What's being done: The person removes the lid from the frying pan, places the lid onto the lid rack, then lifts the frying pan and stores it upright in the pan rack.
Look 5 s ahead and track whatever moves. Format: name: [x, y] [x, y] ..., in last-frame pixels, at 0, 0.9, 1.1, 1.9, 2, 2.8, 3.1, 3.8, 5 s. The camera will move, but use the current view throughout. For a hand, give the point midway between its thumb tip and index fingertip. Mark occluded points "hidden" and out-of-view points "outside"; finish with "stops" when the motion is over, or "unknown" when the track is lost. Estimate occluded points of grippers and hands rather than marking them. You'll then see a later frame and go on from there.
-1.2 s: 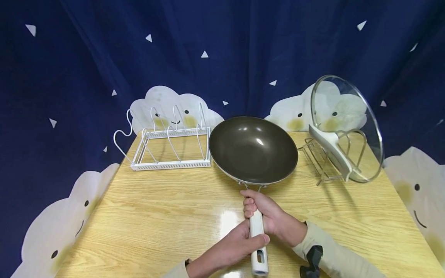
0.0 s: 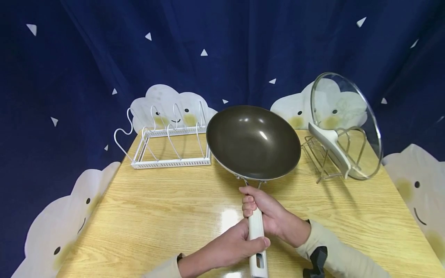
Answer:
white frying pan with dark interior: [254, 148] [249, 132] [247, 128] [245, 117] [244, 113] [230, 99] [227, 95] [209, 84] [195, 72]
left hand: [265, 241] [261, 231] [260, 228] [254, 216] [252, 215] [241, 206] [235, 200] [226, 190] [219, 184]
right hand: [247, 192] [242, 180] [240, 176] [237, 167] [236, 165] [226, 154] [222, 150] [212, 141] [202, 139]

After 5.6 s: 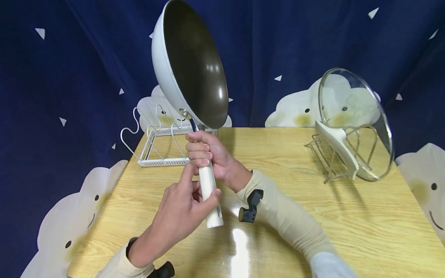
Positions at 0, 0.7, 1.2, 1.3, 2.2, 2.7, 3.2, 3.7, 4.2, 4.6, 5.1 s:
white frying pan with dark interior: [190, 73] [183, 71] [175, 70] [174, 71] [171, 73] [170, 71] [168, 75] [172, 83] [176, 88] [180, 95] [182, 99]
left hand: [213, 183] [208, 182] [202, 182] [202, 183] [199, 181] [198, 180] [195, 180] [198, 181] [201, 181] [202, 184] [203, 185]
right hand: [197, 138] [191, 138] [184, 137] [184, 137] [180, 137] [178, 136] [176, 137] [180, 139] [182, 141] [186, 144] [189, 147]

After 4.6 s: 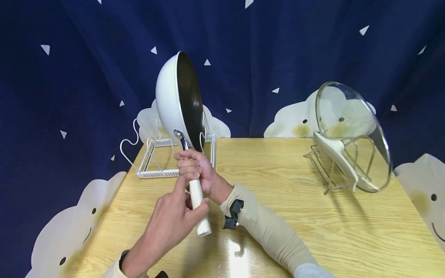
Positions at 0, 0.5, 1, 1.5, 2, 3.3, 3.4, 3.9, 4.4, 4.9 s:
white frying pan with dark interior: [180, 107] [182, 111] [184, 115] [185, 119] [186, 124] [188, 129] stops
left hand: [202, 195] [203, 196] [204, 199] [205, 200] [208, 201] [210, 206] [210, 206] [211, 207] [212, 208] [210, 212]
right hand: [186, 155] [189, 158] [191, 160] [192, 163] [194, 166] [196, 172] [196, 172] [197, 173] [198, 175] [197, 178]

